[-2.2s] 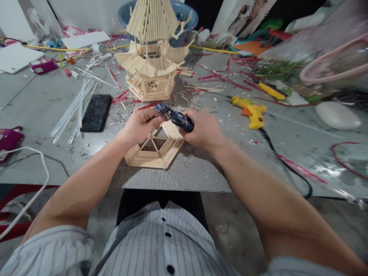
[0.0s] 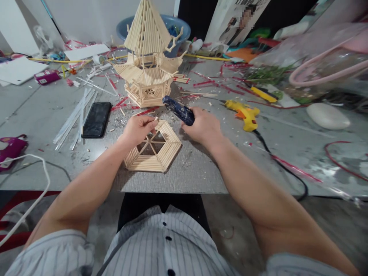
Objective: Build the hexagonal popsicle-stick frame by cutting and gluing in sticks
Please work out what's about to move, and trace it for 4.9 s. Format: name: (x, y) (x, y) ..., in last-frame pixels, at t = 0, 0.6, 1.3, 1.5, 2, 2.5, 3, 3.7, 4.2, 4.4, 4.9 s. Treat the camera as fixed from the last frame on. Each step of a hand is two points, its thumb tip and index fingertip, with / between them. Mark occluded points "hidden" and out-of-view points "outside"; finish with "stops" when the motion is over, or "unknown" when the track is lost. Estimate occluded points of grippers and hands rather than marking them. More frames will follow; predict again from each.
dark blue cutter pliers: (185, 114) (191, 112) (202, 102) (197, 103) (195, 111) (191, 120) (183, 128) stops
short wooden stick: (156, 119) (156, 119) (154, 118) (155, 118) (159, 122) (157, 154) stops
left hand: (158, 122)/(157, 129) (156, 123)/(155, 130) (154, 121)/(153, 127) (156, 120)/(155, 124) (161, 127)/(161, 128) (158, 151)/(156, 153) (151, 155)/(151, 160) stops
right hand: (182, 124)/(185, 111) (202, 108)/(197, 94) (211, 101)/(201, 86) (199, 112)/(202, 84) (185, 127)/(182, 108) (188, 131)/(186, 105) (181, 138)/(178, 113) (179, 138)/(174, 117) stops

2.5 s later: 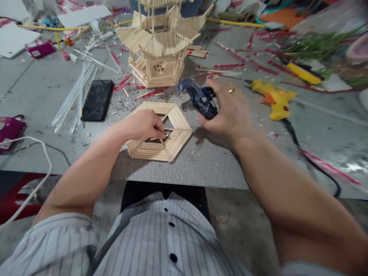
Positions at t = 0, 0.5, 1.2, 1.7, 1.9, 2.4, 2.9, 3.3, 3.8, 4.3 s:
dark blue cutter pliers: (205, 102) (194, 112) (193, 115) (193, 115) (193, 115) (192, 115) (192, 116) (197, 111) (199, 106) (198, 112)
short wooden stick: (162, 141) (161, 141) (161, 140) (161, 140) (161, 140) (161, 141) (160, 141) (165, 131) (171, 118) (176, 113)
left hand: (163, 137)/(162, 140) (156, 143)/(156, 147) (157, 142)/(156, 146) (156, 143)/(156, 146) (156, 143)/(156, 146) (156, 144)/(157, 146) (156, 144)/(154, 145) (167, 120)/(166, 124) (169, 118)/(165, 124) (176, 111)/(163, 119)
right hand: (200, 116)/(202, 83) (190, 123)/(190, 93) (188, 124)/(185, 98) (188, 124)/(185, 99) (188, 124)/(185, 98) (189, 123)/(185, 97) (187, 124)/(184, 99) (193, 123)/(190, 93) (196, 118)/(192, 90) (194, 122)/(189, 95)

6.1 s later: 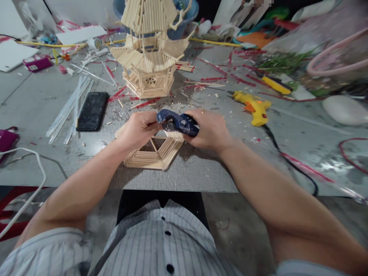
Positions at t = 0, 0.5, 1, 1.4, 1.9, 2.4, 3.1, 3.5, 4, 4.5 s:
right hand: (184, 134)/(179, 119) (185, 134)/(178, 119) (184, 134)/(179, 120) (184, 134)/(180, 121) (182, 131)/(182, 120) (184, 129)/(182, 111) (184, 132)/(180, 115) (183, 132)/(180, 115) (184, 132)/(181, 117) (184, 132)/(183, 122)

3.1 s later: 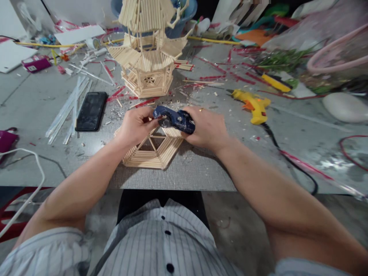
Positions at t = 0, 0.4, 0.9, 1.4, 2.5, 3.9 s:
dark blue cutter pliers: (182, 120) (183, 121) (182, 122) (182, 123) (190, 115) (189, 115)
left hand: (159, 120)/(154, 125) (159, 120)/(153, 126) (158, 121)/(154, 127) (159, 121)/(156, 126) (151, 151)/(151, 153) (150, 151)/(150, 155)
right hand: (183, 131)/(179, 114) (182, 131)/(179, 114) (183, 131)/(180, 116) (183, 132)/(182, 121) (182, 124)/(190, 106) (182, 121)/(189, 107)

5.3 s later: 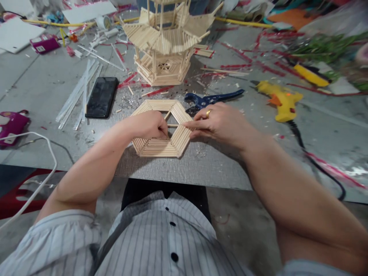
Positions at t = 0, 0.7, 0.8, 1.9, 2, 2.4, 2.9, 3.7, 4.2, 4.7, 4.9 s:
yellow hot glue gun: (281, 98) (281, 98) (281, 98) (301, 63) (289, 68) (231, 94) (213, 114) (210, 116) (211, 116) (213, 115) (214, 114)
short wooden stick: hidden hidden hidden (169, 106) (167, 102) (160, 90) stops
left hand: (165, 138)/(166, 139) (166, 135)/(168, 136) (165, 134)/(167, 135) (171, 111)/(167, 114) (169, 103)/(165, 105) (163, 92)/(158, 95) (159, 88)/(156, 93) (161, 88)/(156, 94) stops
right hand: (188, 134)/(184, 127) (183, 141)/(177, 130) (183, 141)/(177, 131) (281, 88)/(280, 87) unknown

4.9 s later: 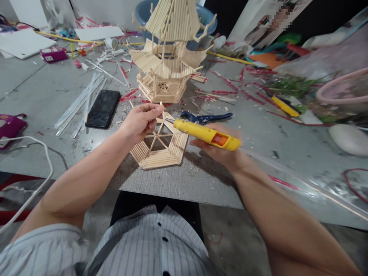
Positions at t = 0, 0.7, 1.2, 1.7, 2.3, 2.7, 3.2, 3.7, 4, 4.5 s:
yellow hot glue gun: (208, 134) (209, 133) (223, 119) stops
short wooden stick: (162, 108) (163, 108) (170, 117) stops
left hand: (164, 108)/(159, 113) (165, 108)/(159, 113) (171, 122)/(170, 124) stops
right hand: (190, 141)/(197, 135) (191, 139)/(198, 135) (205, 130)/(206, 131) (204, 132)/(206, 132) (202, 133)/(208, 133) (202, 133)/(209, 133) (202, 133)/(209, 132) (201, 132)/(208, 131) (201, 132)/(206, 131) (201, 133)/(209, 132)

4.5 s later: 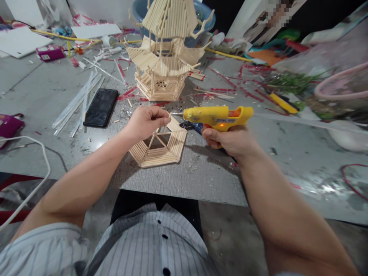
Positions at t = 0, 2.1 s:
yellow hot glue gun: (219, 117) (267, 109)
short wooden stick: (170, 115) (164, 145)
left hand: (169, 120)/(168, 122) (161, 146)/(160, 148)
right hand: (199, 131)/(207, 129) (246, 109)/(248, 104)

